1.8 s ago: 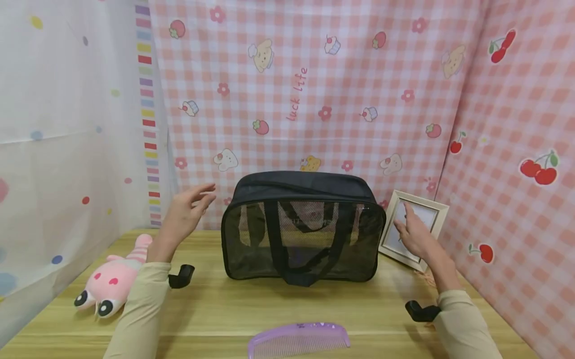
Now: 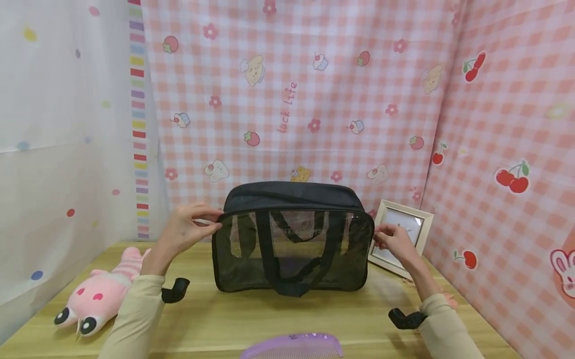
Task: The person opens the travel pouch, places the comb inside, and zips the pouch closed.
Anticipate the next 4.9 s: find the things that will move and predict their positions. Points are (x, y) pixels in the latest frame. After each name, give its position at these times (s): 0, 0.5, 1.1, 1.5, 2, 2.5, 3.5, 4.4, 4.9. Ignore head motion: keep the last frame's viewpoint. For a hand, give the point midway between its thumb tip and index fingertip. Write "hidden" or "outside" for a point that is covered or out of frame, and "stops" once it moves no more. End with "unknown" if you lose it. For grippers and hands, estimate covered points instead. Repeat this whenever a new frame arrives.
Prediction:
right hand: (368, 230) (370, 226) (371, 220) (372, 214) (371, 208) (372, 208) (371, 206) (358, 196) (355, 194)

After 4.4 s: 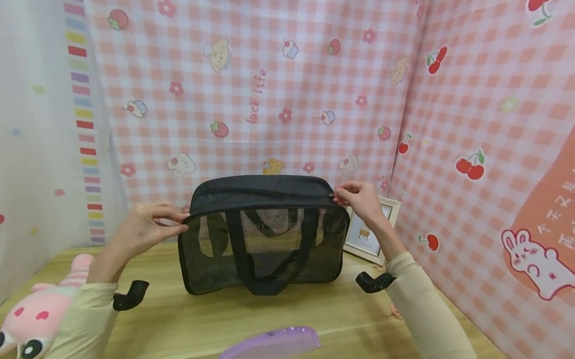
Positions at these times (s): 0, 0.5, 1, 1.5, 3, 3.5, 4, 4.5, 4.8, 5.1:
right hand: (331, 189) (328, 186) (325, 184) (322, 182) (296, 174) (281, 172) (261, 173) (247, 173) (237, 175) (235, 175)

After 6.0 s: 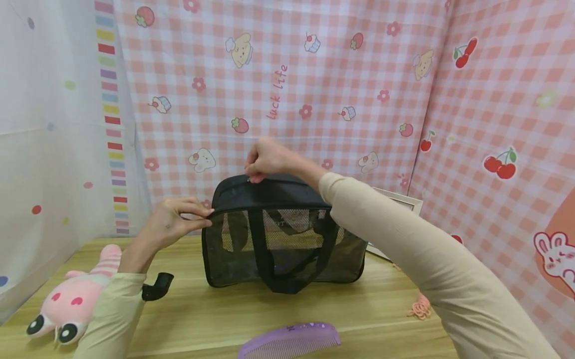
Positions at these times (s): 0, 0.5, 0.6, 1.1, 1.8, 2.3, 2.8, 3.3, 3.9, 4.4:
right hand: (247, 173) (237, 175) (235, 176) (236, 177) (252, 180) (265, 212) (284, 291) (310, 308) (313, 321) (313, 331)

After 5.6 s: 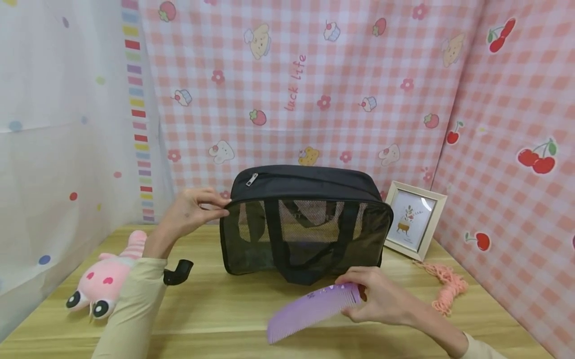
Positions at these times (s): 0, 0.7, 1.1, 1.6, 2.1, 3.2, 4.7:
purple plastic comb: (314, 308) (322, 271) (323, 256) (339, 209) (357, 180) (375, 171) (368, 173)
right hand: (334, 293) (345, 262) (349, 247) (369, 210) (387, 184) (401, 172) (386, 167)

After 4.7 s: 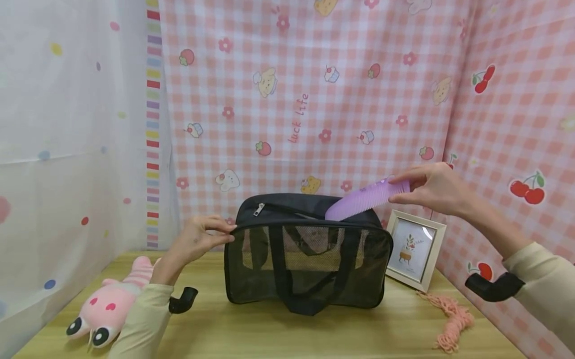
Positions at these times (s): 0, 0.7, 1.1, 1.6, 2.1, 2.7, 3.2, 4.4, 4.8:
purple plastic comb: (367, 197) (359, 206) (351, 211) (343, 218) (340, 220) (334, 228) (333, 235) hidden hidden
right hand: (384, 193) (373, 199) (364, 203) (359, 208) (354, 209) (344, 214) (341, 215) (296, 187) (260, 201)

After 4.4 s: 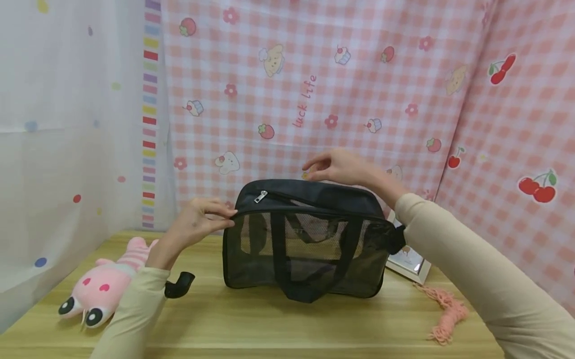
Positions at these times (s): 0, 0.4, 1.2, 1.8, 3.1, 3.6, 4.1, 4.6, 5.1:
right hand: (301, 175) (262, 188) (265, 204) (272, 195) (278, 193) (280, 192) (282, 192) (284, 190) (289, 187)

